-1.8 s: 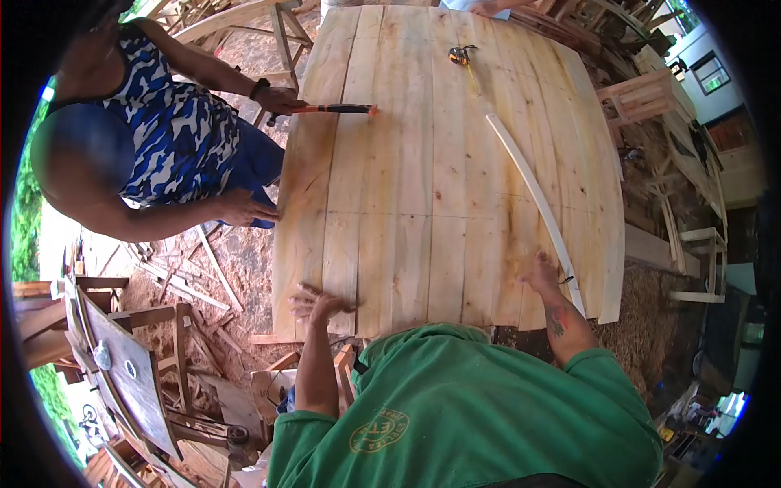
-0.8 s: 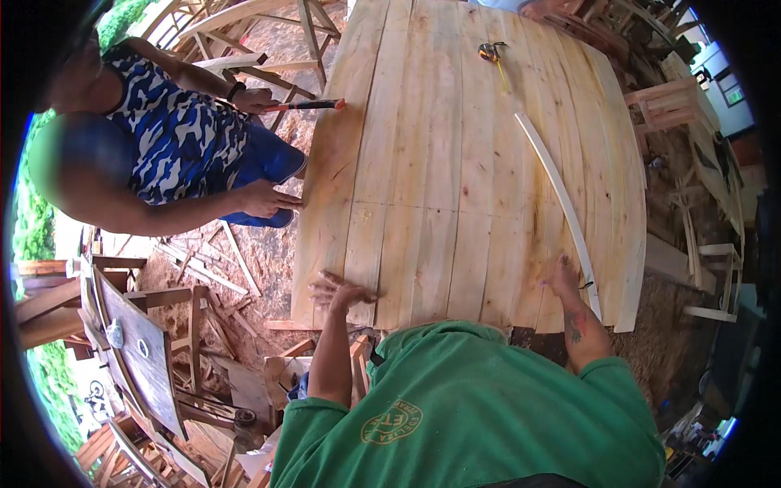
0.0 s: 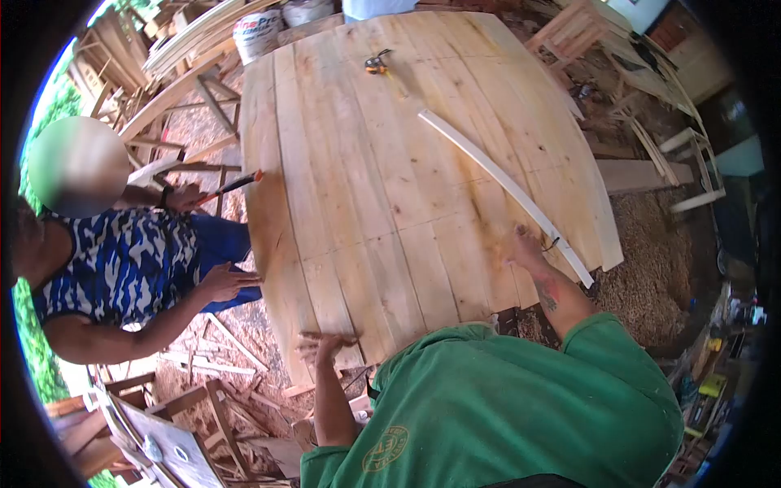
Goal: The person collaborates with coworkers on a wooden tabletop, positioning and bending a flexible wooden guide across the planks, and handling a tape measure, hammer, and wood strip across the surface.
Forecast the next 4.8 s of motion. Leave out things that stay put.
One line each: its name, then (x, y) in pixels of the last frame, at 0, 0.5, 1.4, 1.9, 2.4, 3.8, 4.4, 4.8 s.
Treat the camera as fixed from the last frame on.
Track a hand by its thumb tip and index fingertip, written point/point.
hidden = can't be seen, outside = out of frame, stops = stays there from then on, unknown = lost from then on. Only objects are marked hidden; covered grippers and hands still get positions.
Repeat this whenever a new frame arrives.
yellow pencil: hidden hidden hidden hidden (519, 249) (514, 265) (524, 267) (524, 269)

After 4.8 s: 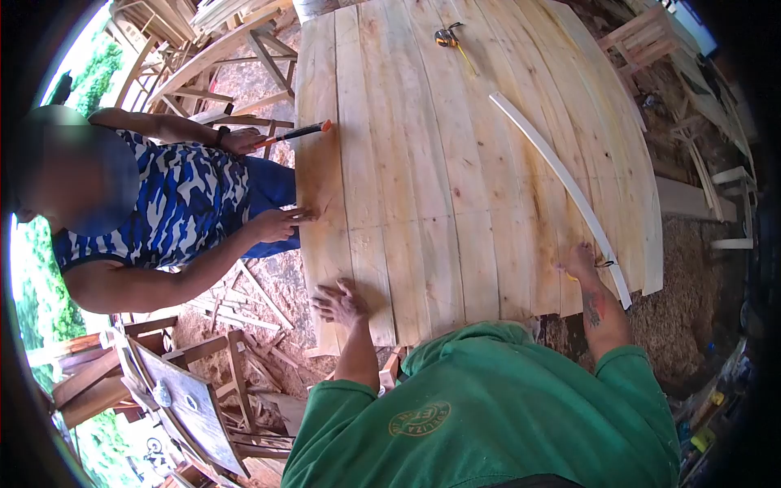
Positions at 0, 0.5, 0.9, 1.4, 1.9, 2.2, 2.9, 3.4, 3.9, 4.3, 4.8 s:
yellow pencil: (570, 276) (559, 280) (565, 294) (557, 308) (562, 316) hidden hidden hidden hidden hidden hidden
left hand: (340, 278)/(316, 285) (335, 289)/(311, 296) (340, 305)/(317, 310) (333, 320)/(311, 325) unknown
right hand: (555, 264)/(581, 241) (552, 271)/(580, 250) (553, 281)/(584, 259) (546, 299)/(577, 277) (547, 303)/(579, 282) (549, 305)/(585, 283) (551, 305)/(586, 280) (551, 300)/(586, 275) (559, 289)/(590, 261) (571, 278)/(600, 252) (572, 267)/(599, 244)

